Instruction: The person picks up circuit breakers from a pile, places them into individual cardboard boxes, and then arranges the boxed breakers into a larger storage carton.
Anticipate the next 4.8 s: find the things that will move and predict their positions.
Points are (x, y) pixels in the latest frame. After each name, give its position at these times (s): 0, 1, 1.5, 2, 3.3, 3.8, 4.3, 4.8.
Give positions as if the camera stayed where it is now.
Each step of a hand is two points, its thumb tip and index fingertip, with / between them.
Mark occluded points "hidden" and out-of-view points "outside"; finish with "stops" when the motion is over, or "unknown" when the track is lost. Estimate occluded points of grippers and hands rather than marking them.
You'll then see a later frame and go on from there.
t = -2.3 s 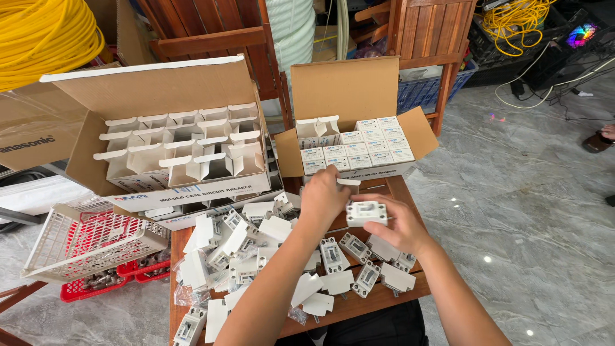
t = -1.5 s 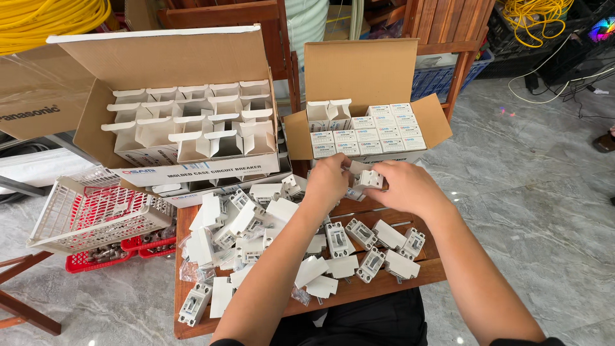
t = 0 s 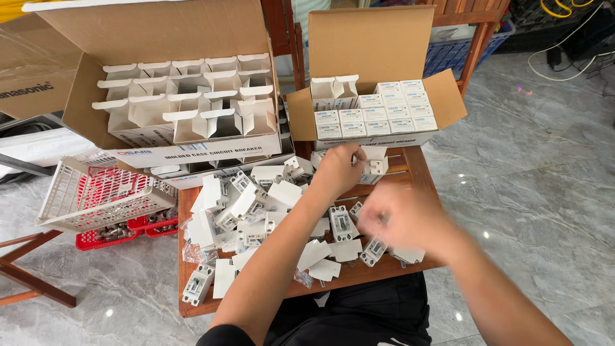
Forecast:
left hand: (358, 166)/(363, 163) (355, 162)/(361, 164) (355, 164)/(360, 161) (354, 164)/(360, 161) (366, 178)/(366, 163) (360, 173)/(364, 165) (363, 172)/(365, 169) (363, 169)/(364, 168)
right hand: (367, 214)/(368, 210) (363, 223)/(345, 221) (365, 172)/(365, 168) (369, 174)/(368, 169) (381, 169)/(374, 162) stops

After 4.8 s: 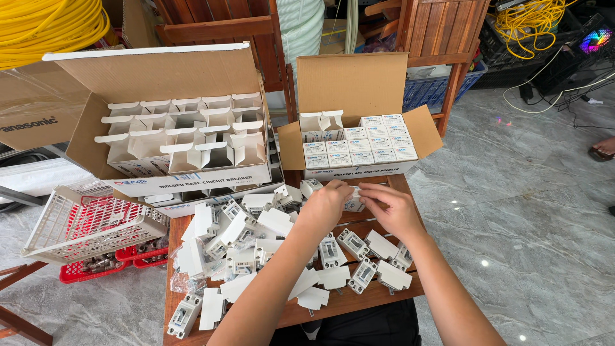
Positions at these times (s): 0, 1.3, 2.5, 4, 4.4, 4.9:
small white cardboard box: (354, 200) (378, 112) hidden (333, 134) stops
left hand: (348, 196)/(350, 195) (358, 128)/(363, 114) (336, 122)/(343, 125) (300, 249)/(304, 221) (302, 253)/(298, 221) (320, 274)/(306, 225)
right hand: (362, 197)/(357, 191) (381, 125)/(383, 102) (356, 126)/(353, 123) (312, 279)/(324, 246) (322, 255)/(321, 222) (342, 250)/(326, 227)

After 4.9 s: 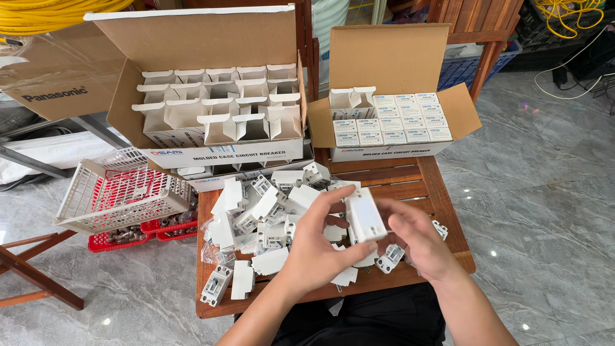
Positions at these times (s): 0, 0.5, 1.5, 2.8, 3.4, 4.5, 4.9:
left hand: (369, 241)/(354, 192) (371, 238)/(362, 199) (364, 237)/(366, 194) (375, 242)/(369, 209) (369, 237)/(362, 204) (343, 203)/(355, 183) (351, 204)/(373, 193)
right hand: (388, 219)/(367, 198) (367, 239)/(369, 200) (377, 239)/(366, 199) (370, 240)/(373, 201) (374, 242)/(378, 203) (362, 231)/(361, 215) (352, 240)/(364, 197)

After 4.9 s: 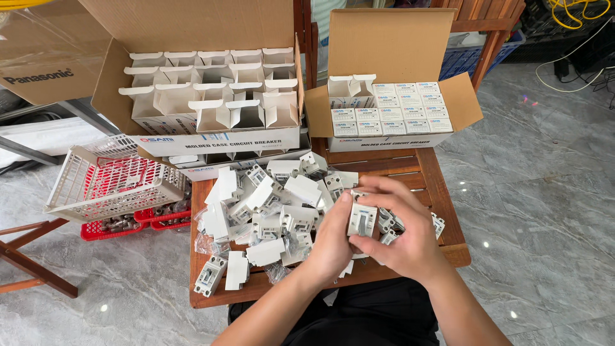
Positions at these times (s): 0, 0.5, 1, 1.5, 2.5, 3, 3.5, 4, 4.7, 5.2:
white circuit breaker: (362, 219) (357, 218) (361, 217) (357, 215) (415, 180) (419, 181) (423, 187) (412, 204) (415, 191) (422, 179)
small white cardboard box: (363, 90) (363, 90) (363, 90) (363, 90) (378, 74) (372, 88) (433, 96) (409, 168) (412, 170) (410, 182)
left hand: (350, 197)/(373, 186) (340, 199)/(367, 194) (343, 195)/(369, 192) (338, 196)/(367, 198) (391, 95)/(385, 90) (354, 86)/(361, 87) (420, 79)/(421, 66) (400, 174)/(406, 157) (387, 180)/(418, 166) (394, 189)/(409, 171)
right hand: (350, 235)/(363, 190) (345, 244)/(355, 202) (352, 237)/(363, 193) (351, 233)/(357, 202) (408, 194)/(422, 172) (415, 195)/(423, 173) (422, 199)/(428, 174) (412, 220)/(409, 194) (418, 203)/(413, 185) (426, 191)/(418, 169)

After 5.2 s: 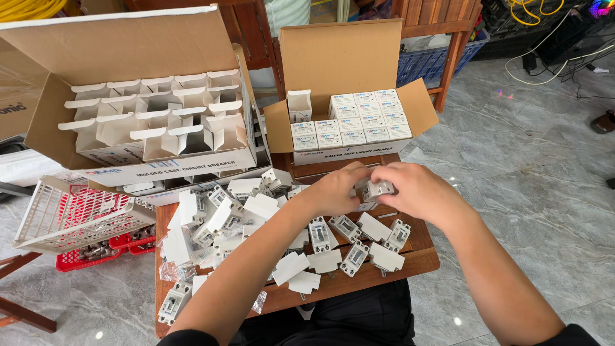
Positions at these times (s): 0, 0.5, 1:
right hand: (383, 200)/(375, 179) (384, 199)/(373, 197) (379, 211)/(380, 208)

